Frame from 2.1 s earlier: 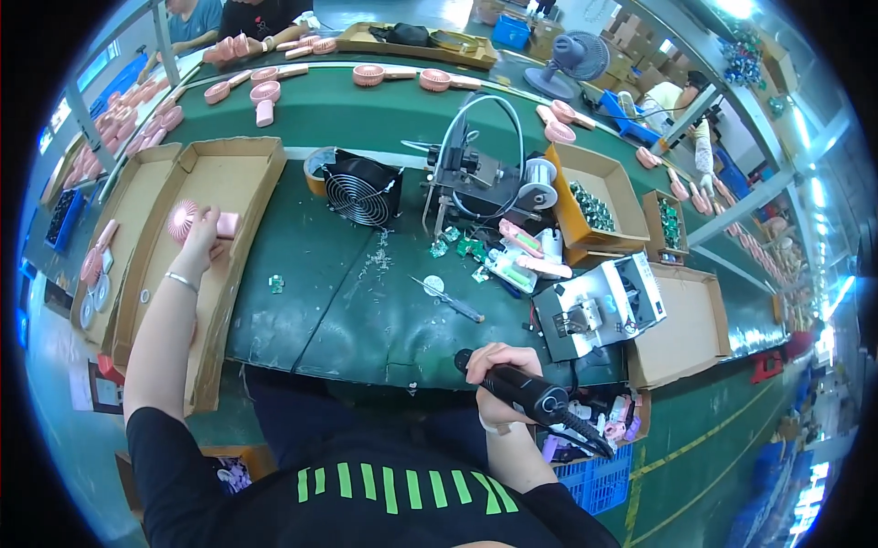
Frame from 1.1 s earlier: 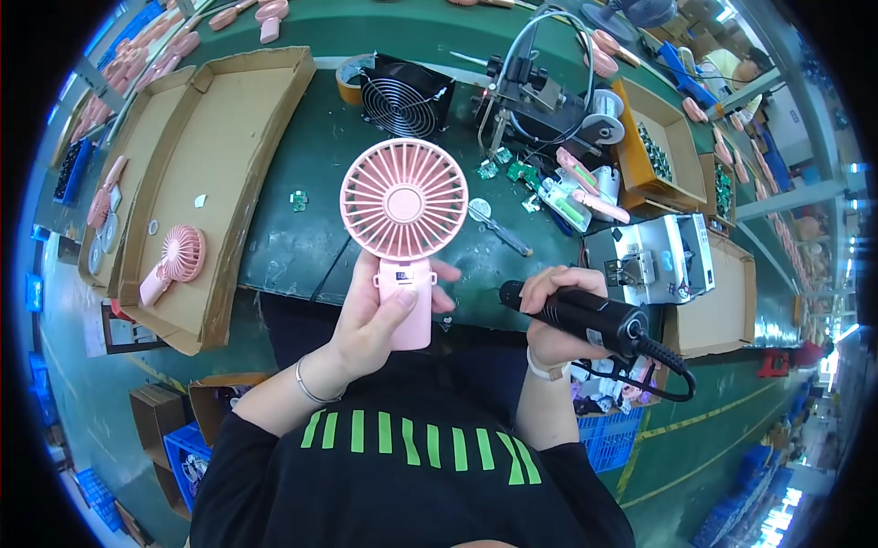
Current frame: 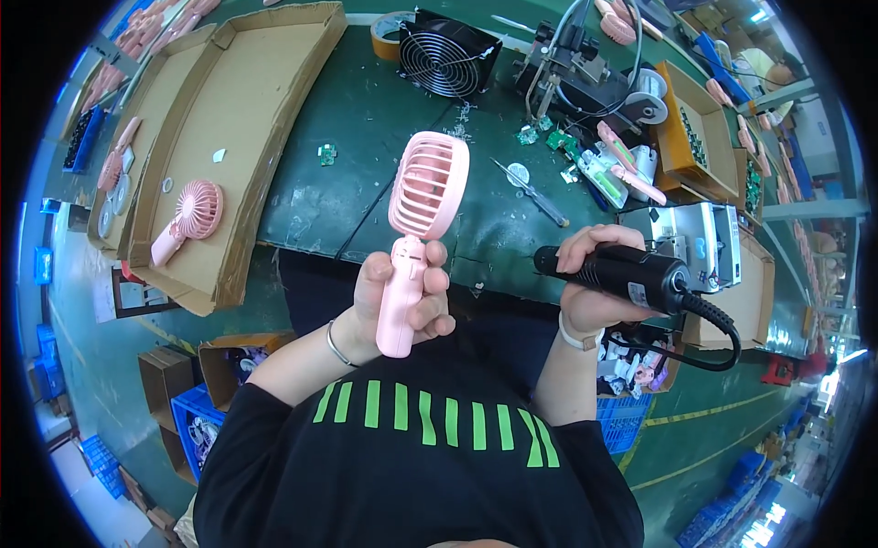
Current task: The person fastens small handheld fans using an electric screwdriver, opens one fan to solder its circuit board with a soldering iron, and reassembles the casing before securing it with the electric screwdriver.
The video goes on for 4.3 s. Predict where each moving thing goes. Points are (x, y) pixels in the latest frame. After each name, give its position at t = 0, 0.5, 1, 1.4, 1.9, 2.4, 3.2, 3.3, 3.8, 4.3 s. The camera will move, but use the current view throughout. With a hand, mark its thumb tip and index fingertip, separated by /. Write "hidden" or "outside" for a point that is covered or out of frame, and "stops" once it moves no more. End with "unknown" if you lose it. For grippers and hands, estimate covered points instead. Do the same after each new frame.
pink handheld fan: (418, 230) (434, 229) (464, 250) (469, 255) (456, 245) (450, 247) (430, 226) (437, 225) (441, 218) (419, 225)
black electric screwdriver: (617, 273) (619, 291) (589, 380) (597, 377) (611, 382) (617, 360) (669, 257) (644, 262) (586, 232) (586, 232)
left hand: (374, 265)/(433, 243) (450, 272)/(466, 250) (486, 301)/(490, 290) (489, 299)/(492, 294) (482, 291)/(487, 284) (483, 297)/(484, 283) (445, 258)/(466, 249) (430, 244)/(462, 238) (430, 235)/(448, 205) (436, 240)/(438, 227)
right hand: (671, 319)/(596, 230) (655, 335)/(616, 246) (615, 421)/(580, 338) (611, 396)/(605, 348) (642, 438)/(625, 353) (653, 428)/(616, 328) (697, 291)/(687, 240) (641, 248)/(662, 240) (507, 251)/(520, 240) (431, 277)/(456, 248)

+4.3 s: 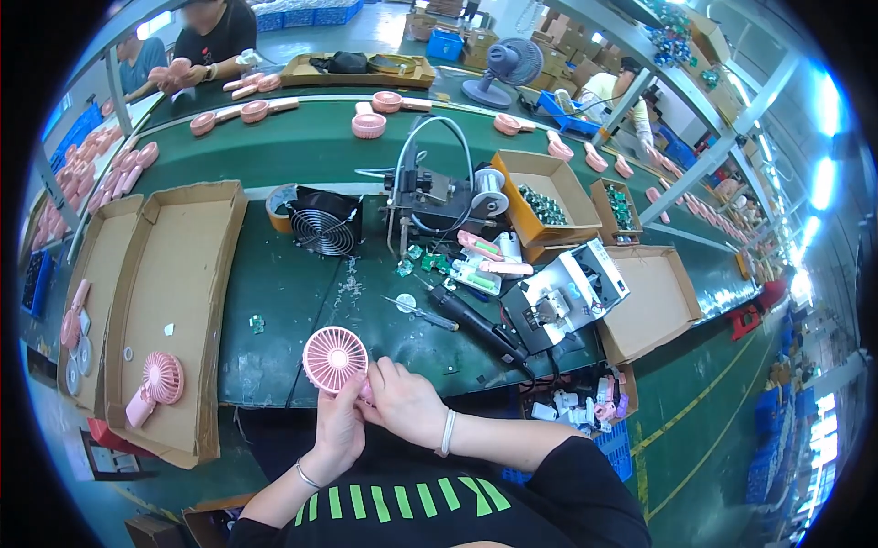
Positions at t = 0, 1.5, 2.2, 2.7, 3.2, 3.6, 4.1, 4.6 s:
pink handheld fan: (340, 366) (376, 391) (331, 345) (293, 329) (291, 333) (299, 334) (301, 340) (288, 334)
pink fan handle cover: hidden (436, 340) (436, 340) (436, 340) (436, 340) (436, 340) (436, 340) (415, 339)
left hand: (356, 374)/(355, 363) (374, 396)/(380, 375) (348, 369)/(357, 358) (312, 344)/(324, 326) (315, 352)/(320, 330) (326, 355)/(327, 335) (327, 359)/(331, 339) (302, 349)/(313, 336)
right hand: (364, 404)/(374, 375) (394, 363)/(396, 329) (372, 381)/(374, 341) (377, 380)/(378, 359) (358, 403)/(359, 393) (358, 398)/(362, 396) (355, 394)/(363, 376) (415, 357)/(416, 328)

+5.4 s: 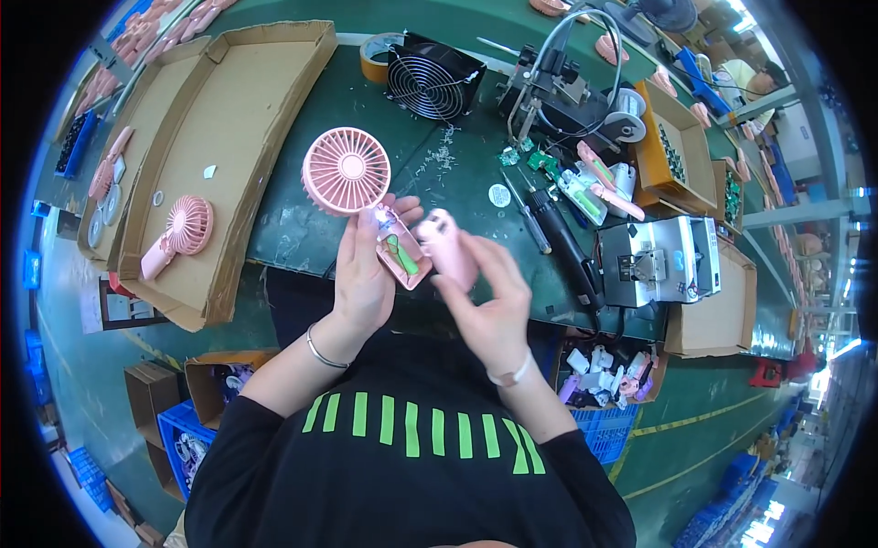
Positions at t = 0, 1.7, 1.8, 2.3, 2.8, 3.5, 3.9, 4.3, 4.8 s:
pink handheld fan: (358, 193) (443, 233) (439, 233) (429, 227) (421, 255) (424, 252) (429, 247) (436, 255) (442, 252)
black electric screwdriver: (564, 248) (564, 248) (564, 248) (586, 247) (598, 276) (579, 378) (581, 372) (575, 391) (568, 395)
pink fan handle cover: (446, 248) (445, 295) (441, 296) hidden hidden hidden hidden hidden hidden
left hand: (361, 210)/(392, 196) (455, 281)/(464, 243) (452, 282)/(462, 242) (450, 289)/(447, 245) (451, 296)/(458, 280) (456, 293)/(463, 279) (459, 292)/(466, 281) (464, 302)/(472, 291) (465, 294)/(470, 288)
right hand: (448, 278)/(469, 237) (521, 275)/(487, 283) (595, 292)/(553, 288) (654, 310)/(628, 280) (672, 286)/(552, 245) (615, 441)/(579, 341) (606, 420)/(566, 338) (573, 397)/(550, 361) (570, 410)/(579, 376)

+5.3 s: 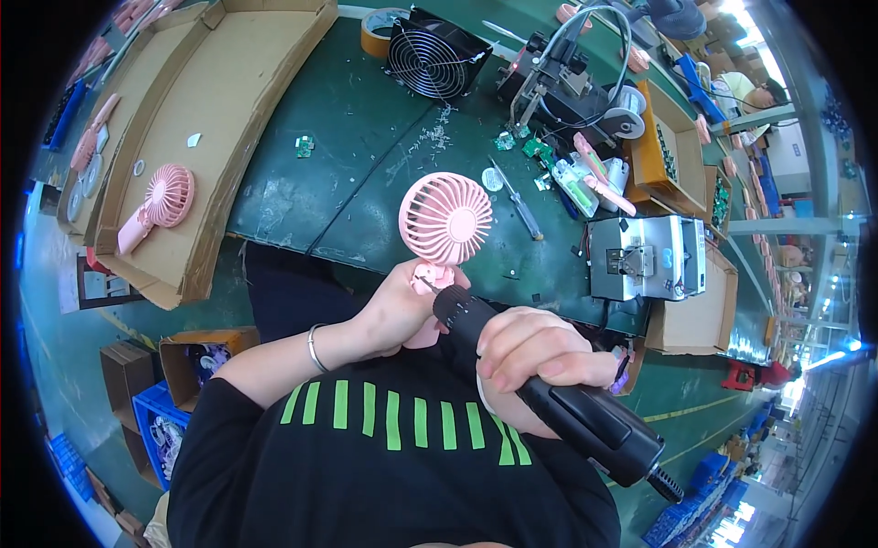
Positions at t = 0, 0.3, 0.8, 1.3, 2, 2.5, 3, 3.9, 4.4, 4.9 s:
pink handheld fan: (440, 242) (434, 245) (431, 237) (269, 19) outside outside outside outside hidden hidden
pink handheld fan: (162, 204) (162, 204) (162, 204) (162, 204) (166, 200) (351, 130) (397, 175) (399, 214) (434, 237) (440, 247)
black electric screwdriver: (551, 389) (541, 385) (547, 375) (549, 296) (543, 308) (544, 312) (546, 308) (548, 268) (561, 369) (560, 383)
left hand: (461, 283)/(464, 284) (457, 283)/(458, 286) (444, 276)/(452, 274) (281, 69)/(275, 52) (145, 232)/(142, 207) (344, 193)/(363, 161) (404, 238)/(409, 194) (417, 265)/(426, 235) (451, 286)/(454, 272) (459, 298)/(459, 284)
right hand: (557, 406)/(550, 370) (524, 397)/(536, 372) (558, 388)/(547, 355) (526, 274)/(519, 254) (563, 351)/(513, 259) (554, 342)/(515, 261) (556, 330)/(512, 256) (584, 310)/(525, 218) (593, 412)/(567, 333) (570, 419)/(563, 361)

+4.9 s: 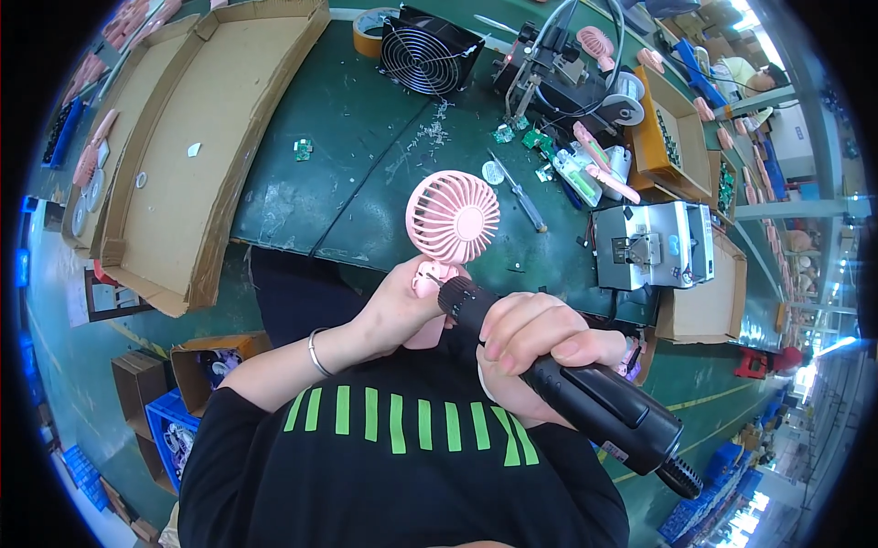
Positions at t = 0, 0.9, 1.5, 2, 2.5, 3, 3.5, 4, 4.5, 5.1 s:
pink handheld fan: (446, 242) (435, 241) (429, 230) (431, 231) (416, 228) (414, 230) (401, 222) (386, 197) (386, 209) (367, 189)
black electric screwdriver: (568, 377) (591, 378) (648, 281) (561, 234) stops
pink fan handle cover: hidden hidden hidden (462, 283) (462, 267) (462, 252) (495, 189) stops
small green circuit board: hidden hidden hidden hidden hidden hidden (423, 257) (424, 239) (419, 243) (408, 244)
left hand: (466, 294)/(466, 279) (462, 301)/(465, 282) (453, 282)/(469, 251) (449, 250)/(458, 224) (434, 253)/(437, 245) (422, 241)/(433, 233) (404, 223)/(419, 219) (391, 207)/(403, 188) (368, 205)/(355, 176) (414, 255)/(416, 226)
right hand: (578, 414)/(570, 354) (611, 411)/(606, 352) (672, 346)/(667, 251) (539, 255)/(531, 246) (430, 286)/(448, 264) (455, 256)/(470, 229) (455, 252)/(450, 245) (439, 258)/(448, 225) (445, 243)/(443, 237) (436, 244)/(433, 235)

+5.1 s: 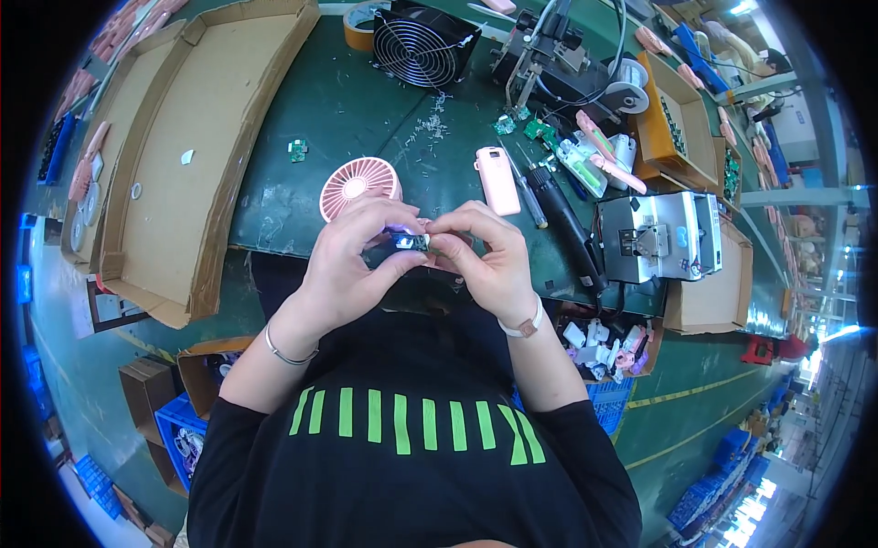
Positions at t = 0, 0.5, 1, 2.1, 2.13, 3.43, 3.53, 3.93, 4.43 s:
pink handheld fan: (364, 189) (364, 185) (375, 203) (439, 263) (440, 265) (416, 234) (412, 229) (401, 232) (401, 232)
small green circuit board: (409, 242) (404, 238) (416, 248) (472, 242) (472, 243) (447, 178) (448, 186) (453, 192) (453, 192)
left hand: (415, 255)/(416, 226) (410, 252)/(410, 232) (399, 253)/(396, 260) (440, 262)/(438, 251) (441, 261)/(439, 250) (420, 177)/(419, 186) (415, 170)/(411, 175) outside outside
right hand: (438, 242)/(434, 233) (438, 243)/(434, 236) (426, 265)/(427, 237) (475, 253)/(483, 235) (476, 254)/(484, 236) (521, 180)/(520, 172) (552, 156)/(553, 150) (560, 118)/(553, 109) (621, 134)/(626, 120)

